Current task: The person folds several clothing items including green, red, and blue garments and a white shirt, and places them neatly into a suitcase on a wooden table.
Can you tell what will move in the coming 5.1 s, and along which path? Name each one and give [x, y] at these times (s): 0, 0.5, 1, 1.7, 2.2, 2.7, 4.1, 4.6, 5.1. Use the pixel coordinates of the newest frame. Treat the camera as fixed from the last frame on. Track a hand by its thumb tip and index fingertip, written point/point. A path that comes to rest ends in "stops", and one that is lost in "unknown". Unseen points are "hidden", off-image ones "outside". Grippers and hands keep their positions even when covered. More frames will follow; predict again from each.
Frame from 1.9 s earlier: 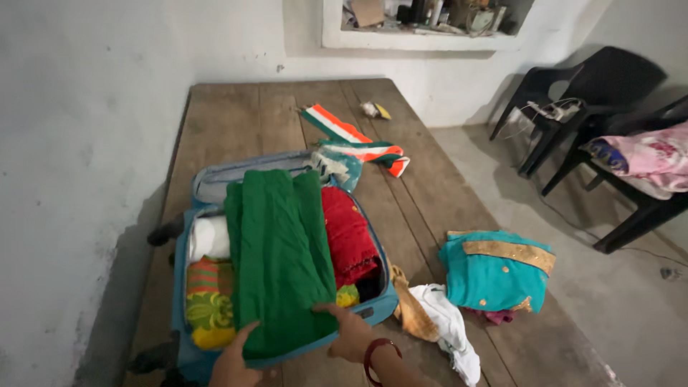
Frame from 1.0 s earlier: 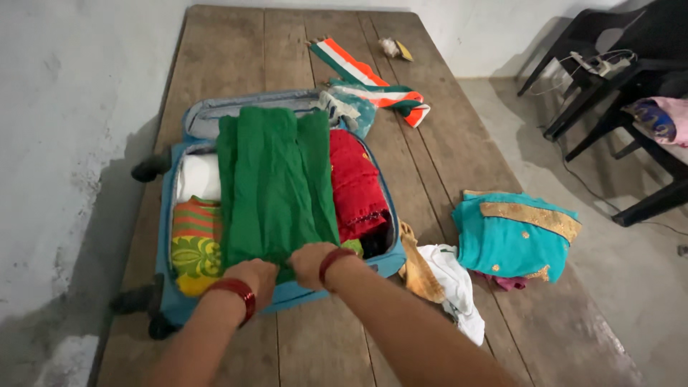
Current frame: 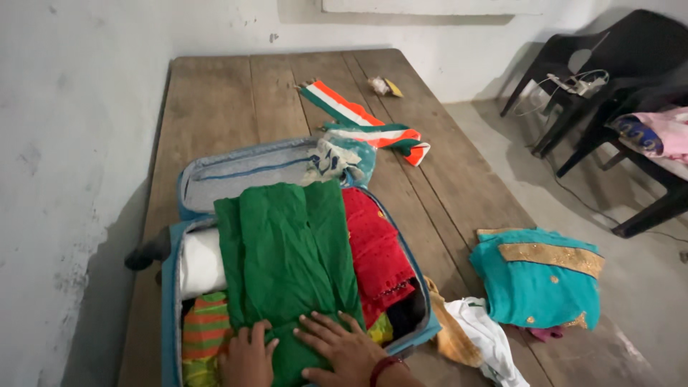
left hand: [273, 341]/[267, 334] [274, 333]/[265, 322] [270, 328]/[264, 323] [306, 365]/[293, 337] [304, 382]/[295, 319] [292, 373]/[299, 341] [272, 305]/[250, 282] [292, 342]/[291, 284] [289, 326]/[296, 286]
right hand: [308, 377]/[299, 330] [306, 369]/[298, 324] [306, 372]/[297, 328] [309, 381]/[308, 338] [325, 374]/[303, 329] [322, 385]/[311, 358] [304, 299]/[303, 268] [294, 324]/[298, 277] [335, 334]/[316, 295]

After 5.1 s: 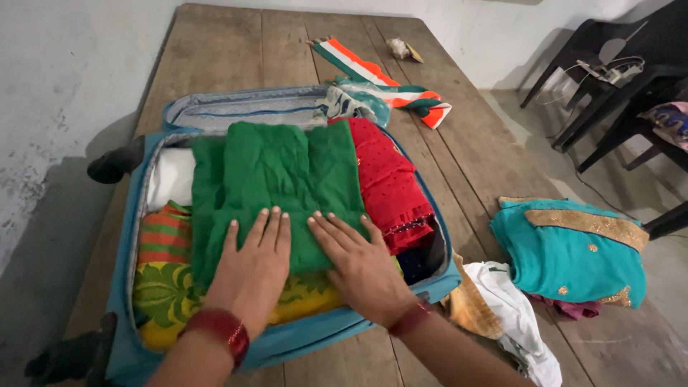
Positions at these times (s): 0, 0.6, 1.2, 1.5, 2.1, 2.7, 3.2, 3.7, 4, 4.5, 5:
green garment: [279, 198] [265, 211] [265, 207] [271, 203] [264, 201] [262, 190] [262, 197] [256, 172] [257, 178] [259, 177] [249, 180]
left hand: [276, 260]/[288, 214] [259, 214]/[247, 210] [243, 192]/[216, 218] [243, 197]/[218, 169] [256, 253]/[265, 197] [246, 244]/[252, 192] [227, 204]/[205, 193] [201, 146]/[183, 164] [210, 142]/[183, 151] [257, 142]/[245, 125] [255, 163]/[246, 148]
right hand: [333, 274]/[312, 221] [336, 195]/[332, 191] [279, 250]/[302, 183] [278, 257]/[302, 186] [310, 248]/[306, 197] [327, 221]/[315, 189] [322, 188]/[324, 175] [320, 135]/[343, 122] [316, 173]/[329, 156] [276, 154]/[275, 135] [261, 164]/[263, 141]

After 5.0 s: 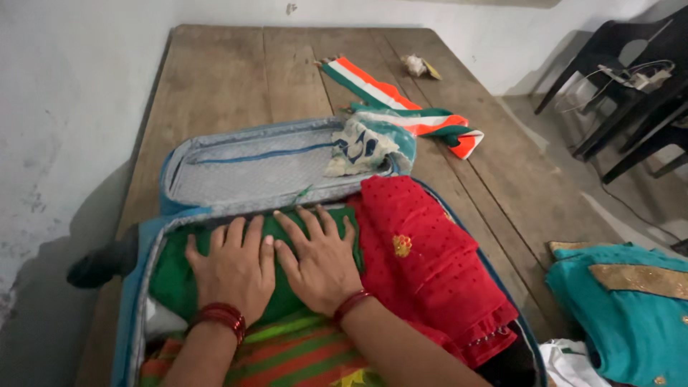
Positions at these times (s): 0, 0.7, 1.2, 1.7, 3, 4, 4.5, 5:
green garment: [263, 267] [238, 274] [237, 272] [232, 260] [230, 258] [228, 262] [235, 256] [230, 258]
left hand: [269, 242]/[256, 220] [230, 236]/[208, 240] [228, 260]/[202, 230] [197, 247]/[175, 233] [223, 263]/[199, 242] [227, 263]/[215, 234] [228, 260]/[215, 229] [224, 270]/[204, 236]
right hand: [278, 249]/[279, 216] [251, 257]/[254, 222] [244, 260]/[248, 220] [218, 262]/[244, 218] [229, 257]/[244, 219] [236, 270]/[251, 223] [235, 266]/[251, 220] [235, 271]/[241, 233]

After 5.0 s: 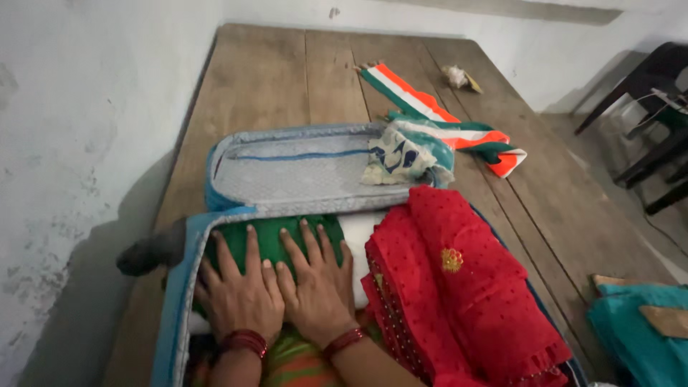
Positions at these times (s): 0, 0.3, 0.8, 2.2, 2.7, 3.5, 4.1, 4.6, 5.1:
green garment: [272, 253] [277, 257] [279, 255] [283, 261] [284, 263] [272, 263] stops
left hand: [267, 264]/[251, 229] [260, 248]/[231, 228] [258, 240]/[209, 226] [265, 259]/[269, 231] [279, 252]/[268, 223] [290, 291]/[263, 254] [279, 294]/[260, 260] [323, 266]/[291, 250] [603, 344]/[605, 324]
right hand: [280, 268]/[287, 230] [280, 265]/[287, 229] [280, 266]/[288, 229] [308, 253]/[318, 222] [304, 252]/[314, 222] [291, 314]/[308, 268] [289, 311]/[307, 268] [367, 326]/[367, 285] [617, 371]/[617, 332]

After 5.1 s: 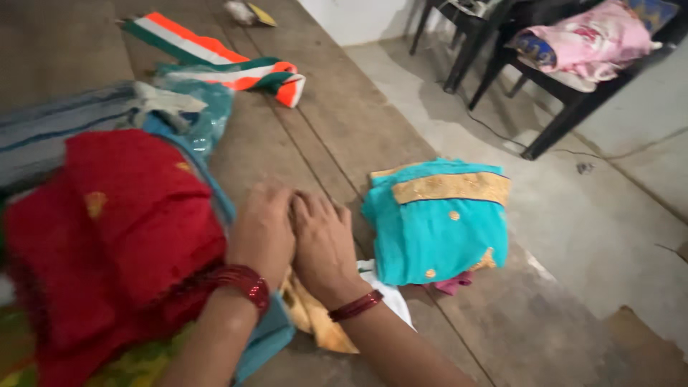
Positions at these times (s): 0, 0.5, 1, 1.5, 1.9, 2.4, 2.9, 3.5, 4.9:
white cloth with green stripes: [387, 301] [387, 301] [352, 284] [281, 319] outside hidden hidden hidden hidden
left hand: [285, 211]/[291, 194] [354, 312]/[347, 252] [343, 291]/[338, 266] [270, 338]/[267, 296] outside unknown
right hand: [293, 229]/[288, 197] [364, 322]/[375, 262] [355, 302]/[368, 246] [300, 370]/[297, 297] unknown

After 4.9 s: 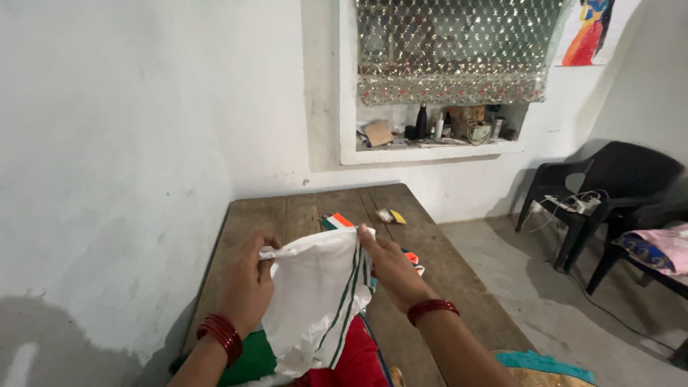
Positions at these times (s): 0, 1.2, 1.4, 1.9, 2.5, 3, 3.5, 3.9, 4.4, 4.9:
white cloth with green stripes: [316, 298] [311, 304] [309, 306] [306, 286] [297, 285] [285, 288] [277, 286] [294, 296] [295, 297] [306, 297]
left hand: [268, 259]/[273, 246] [242, 295]/[261, 264] [243, 295]/[268, 277] [228, 276]/[250, 268] [251, 245]/[244, 244] [239, 257]/[264, 206] [263, 224]/[269, 179] [279, 213]/[279, 184] [304, 225]/[290, 192] [294, 230]/[350, 205]
right hand: [363, 229]/[348, 244] [357, 213]/[345, 232] [362, 212]/[351, 231] [379, 201]/[384, 226] [383, 196]/[375, 210] [351, 203]/[350, 223] [283, 250]/[310, 263] [289, 253]/[314, 269] [282, 269]/[287, 261] [321, 239]/[346, 194]

